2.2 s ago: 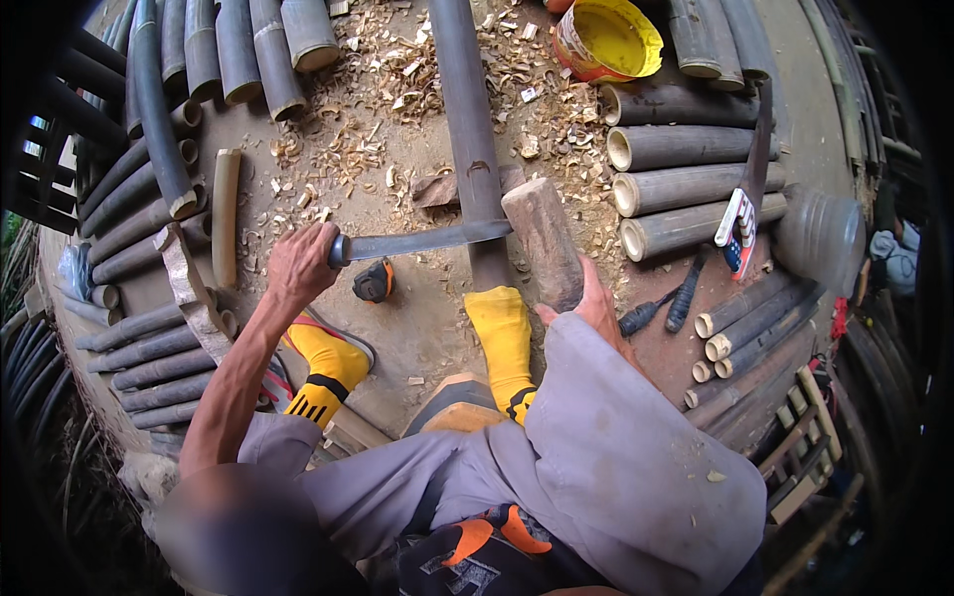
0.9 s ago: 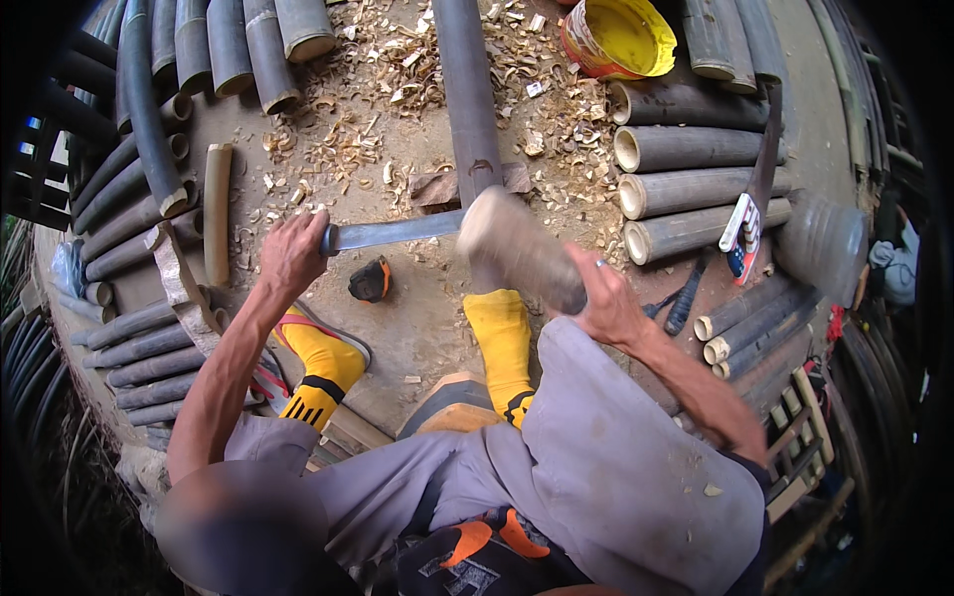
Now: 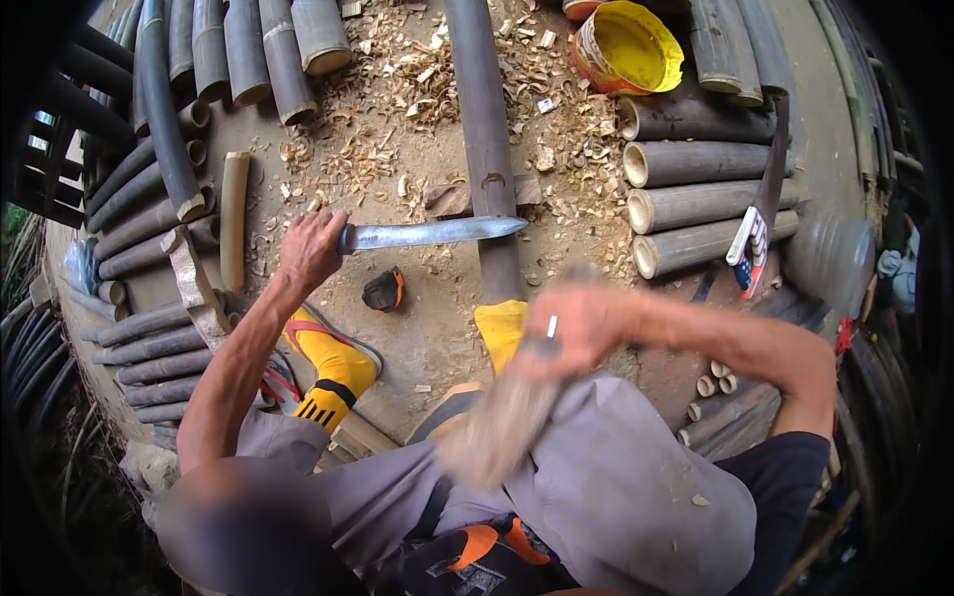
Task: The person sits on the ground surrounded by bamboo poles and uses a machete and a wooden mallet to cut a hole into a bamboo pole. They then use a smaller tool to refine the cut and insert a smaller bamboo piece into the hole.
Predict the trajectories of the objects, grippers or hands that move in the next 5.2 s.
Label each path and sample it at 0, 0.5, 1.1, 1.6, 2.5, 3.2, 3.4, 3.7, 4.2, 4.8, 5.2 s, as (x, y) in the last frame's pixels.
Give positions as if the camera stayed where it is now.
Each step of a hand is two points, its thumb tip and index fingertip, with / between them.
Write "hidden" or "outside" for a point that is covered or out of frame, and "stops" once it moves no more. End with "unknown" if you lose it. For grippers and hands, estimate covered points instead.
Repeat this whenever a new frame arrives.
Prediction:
machete with a long steel blade: (414, 234) (419, 225) (421, 224) (437, 268) (401, 175) (396, 179) (407, 175) (405, 178) (405, 183) (405, 196) (427, 253)
thick wooden mallet: (514, 399) (504, 257) (510, 408) (572, 268) (594, 238) (606, 89) (520, 163) (614, 65) (592, 69) (545, 175) (611, 235)
left hand: (335, 236)/(337, 224) (334, 235)/(339, 221) (337, 222)/(342, 210) (365, 320)/(359, 292) (325, 200)/(316, 188) (323, 198)/(320, 190) (330, 195)/(328, 186) (325, 202)/(322, 192) (327, 201)/(326, 194) (333, 220)/(329, 212) (359, 246)/(354, 239)
right hand: (542, 341)/(506, 323) (557, 288)/(538, 248) (546, 336)/(518, 321) (568, 334)/(604, 263) (583, 290)/(630, 208) (561, 133)/(630, 3) (530, 214)/(527, 123) (555, 102)/outside (539, 123)/outside (567, 234)/(568, 147) (605, 271)/(638, 194)

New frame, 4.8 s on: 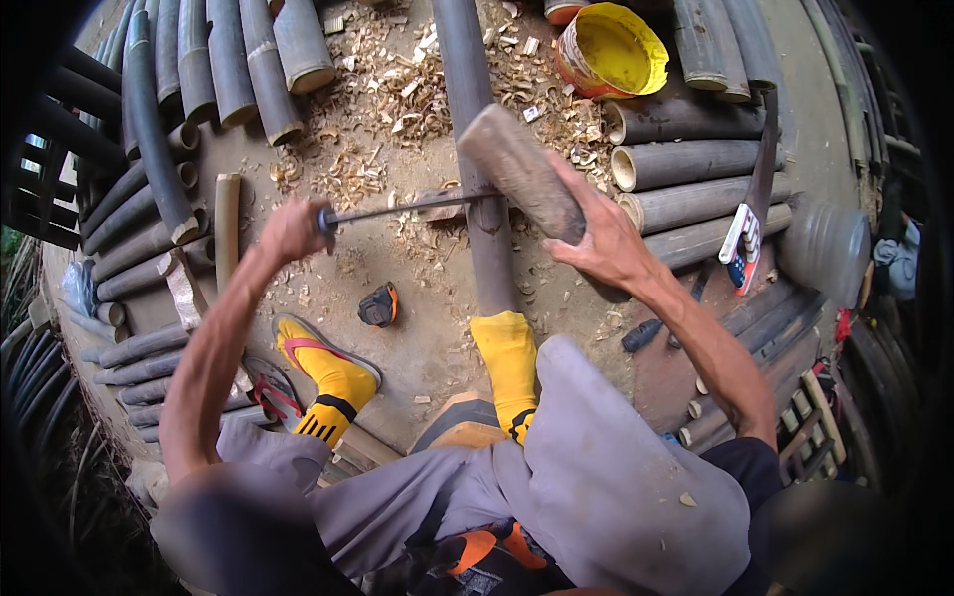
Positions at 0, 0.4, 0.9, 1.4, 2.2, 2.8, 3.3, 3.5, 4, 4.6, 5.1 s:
machete with a long steel blade: (396, 209) (421, 265) (410, 245) (409, 238) (414, 240) (414, 235) (417, 259) (401, 283) (406, 197) (411, 198) (403, 202)
thick wooden mallet: (534, 185) (602, 242) (587, 263) (509, 275) (474, 350) (488, 271) (557, 216) (627, 208) (602, 201) (566, 242) (566, 235)
left hand: (326, 235)/(322, 227) (353, 261)/(348, 254) (342, 248)/(334, 243) (336, 243)/(332, 233) (338, 239)/(335, 230) (337, 237)/(336, 226) (343, 288)/(339, 265) (329, 289)/(331, 272) (340, 224)/(333, 215) (344, 225)/(336, 219) (338, 234)/(330, 222)
right hand: (558, 243)/(556, 155) (597, 278)/(629, 200) (584, 301)/(612, 225) (553, 316)/(520, 290) (534, 330)/(488, 328) (544, 291)/(499, 264) (570, 288)/(600, 204) (615, 259)/(660, 183) (602, 254)/(639, 169) (571, 272)/(605, 183) (576, 272)/(603, 184)

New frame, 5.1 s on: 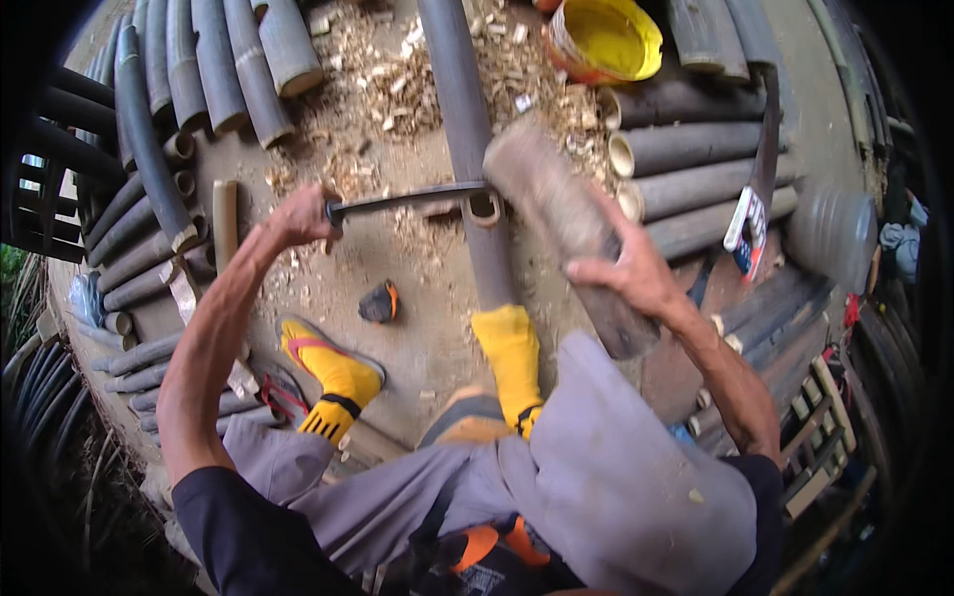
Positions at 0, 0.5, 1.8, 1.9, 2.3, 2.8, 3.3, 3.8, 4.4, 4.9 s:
machete with a long steel blade: (400, 198) (404, 198) (417, 229) (412, 227) (397, 223) (412, 202) (416, 204) (417, 230) (410, 144) (411, 165)
thick wooden mallet: (563, 226) (560, 240) (486, 371) (489, 250) (487, 234) (598, 189) (616, 198) (601, 235) (561, 293) (561, 293)
left hand: (336, 233)/(328, 222) (335, 234)/(329, 220) (339, 236)/(343, 226) (339, 233)/(343, 222) (344, 238)/(342, 225) (350, 236)/(339, 227) (347, 235)/(341, 229) (346, 235)/(348, 221) (469, 241)/(455, 235) (469, 265)/(453, 260)
right hand: (573, 264)/(600, 173) (560, 283)/(593, 198) (544, 328)/(497, 333) (541, 295)/(494, 266) (541, 285)/(517, 213) (600, 250)/(643, 161) (579, 265)/(626, 176) (578, 305)/(631, 239) (589, 289)/(599, 256) (705, 260)/(707, 259)

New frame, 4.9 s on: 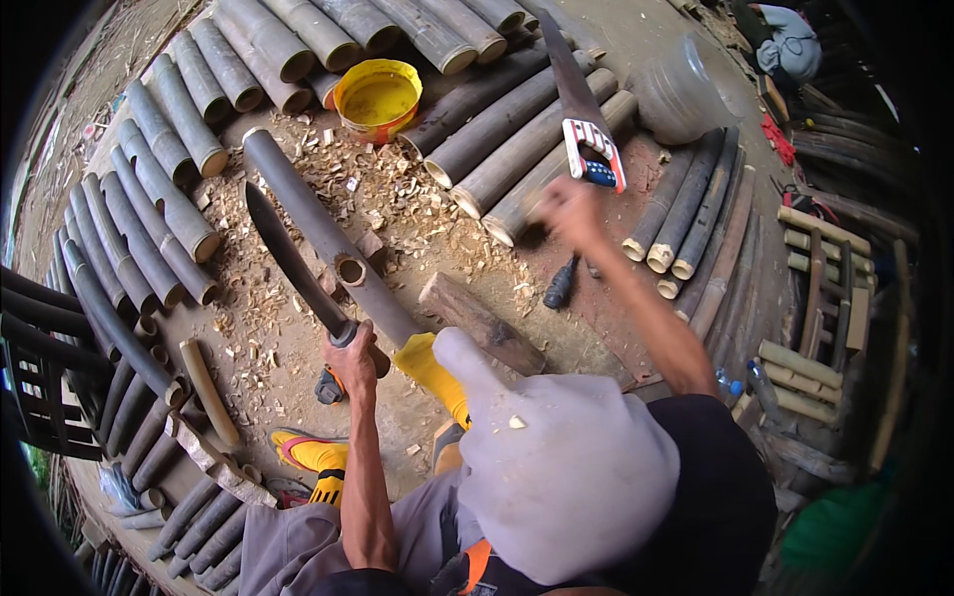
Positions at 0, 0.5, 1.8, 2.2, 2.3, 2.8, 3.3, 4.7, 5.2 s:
machete with a long steel blade: (298, 273) (400, 217) (525, 153) stops
hooked carving knife with a dark wrapped handle: (593, 268) (593, 268) hidden (585, 238) (549, 226) (404, 88) (408, 154) (414, 114) (403, 239)
left hand: (366, 321)/(357, 325) (468, 308)/(441, 291) (382, 306)/(375, 300) (373, 310)/(400, 312) (374, 318)/(411, 316) (389, 324)/(413, 329) (354, 316)/(361, 314) (385, 298)/(374, 291) (378, 293)/(374, 288)
right hand: (551, 200)/(552, 198) (469, 341)/(465, 293) (596, 265)/(604, 253) (586, 275)/(591, 260) (560, 269)/(566, 254) (407, 100)/(423, 89) (435, 175)/(426, 160) (414, 109)/(415, 120) (419, 249)/(419, 243)

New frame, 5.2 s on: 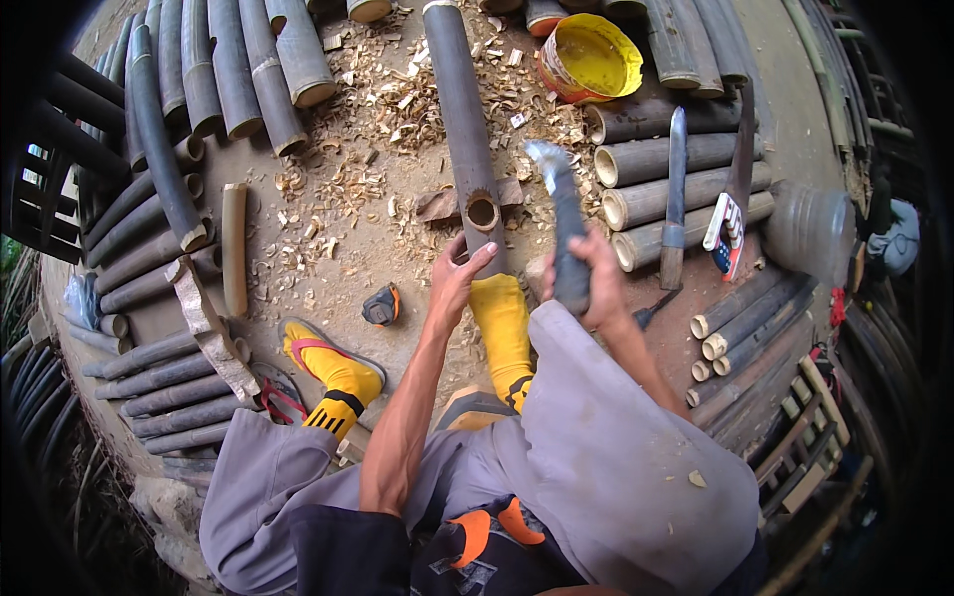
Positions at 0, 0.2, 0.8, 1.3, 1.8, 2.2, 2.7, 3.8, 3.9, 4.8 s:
hooked carving knife with a dark wrapped handle: (566, 221) (516, 259) (525, 256) (532, 262) (537, 260) (550, 267) (544, 245) (546, 164) (553, 191) (537, 208)
left hand: (494, 246)/(481, 231) (495, 241)/(482, 229) (497, 247)/(480, 229) (495, 249)/(476, 228) (481, 253)/(462, 241) (536, 244)/(554, 247) (526, 229)/(545, 229) (497, 209)/(520, 194) (508, 208)/(533, 197) (500, 205)/(524, 201)
right hand: (575, 239)/(568, 227) (522, 282)/(522, 273) (524, 283)/(527, 273) (533, 290)/(536, 276) (543, 293)/(543, 276) (569, 288)/(548, 239) (575, 241)/(534, 224) (527, 198)/(521, 192) (541, 206)/(534, 199) (534, 216)/(517, 202)

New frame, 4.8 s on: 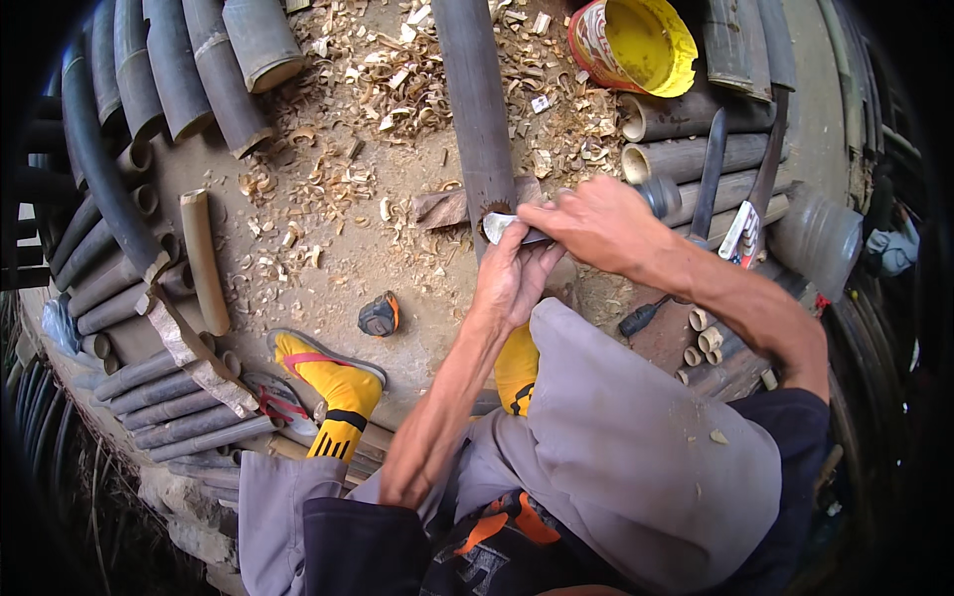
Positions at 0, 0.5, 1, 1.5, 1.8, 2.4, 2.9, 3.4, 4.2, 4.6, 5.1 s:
hooked carving knife with a dark wrapped handle: (559, 221) (543, 206) (441, 303) (425, 202) (417, 293) (419, 297) (447, 322) (406, 276) (453, 326) (411, 287) (421, 225)
left hand: (516, 214)/(542, 206) (565, 280)/(548, 245) (446, 335)/(427, 317) (368, 176)/(376, 176) (406, 314)/(393, 294) (378, 305)/(377, 284) (450, 349)/(434, 330) (383, 302)/(371, 281) (466, 354)/(444, 337) (399, 318)/(385, 295) (384, 244)/(379, 235)
right hand: (555, 231)/(536, 213) (566, 247)/(567, 183) (438, 316)/(428, 310) (405, 226)/(414, 178) (429, 308)/(405, 285) (421, 304)/(397, 269) (466, 333)/(442, 324) (420, 286)/(393, 263) (471, 330)/(449, 325) (425, 297)/(400, 284) (437, 253)/(418, 210)

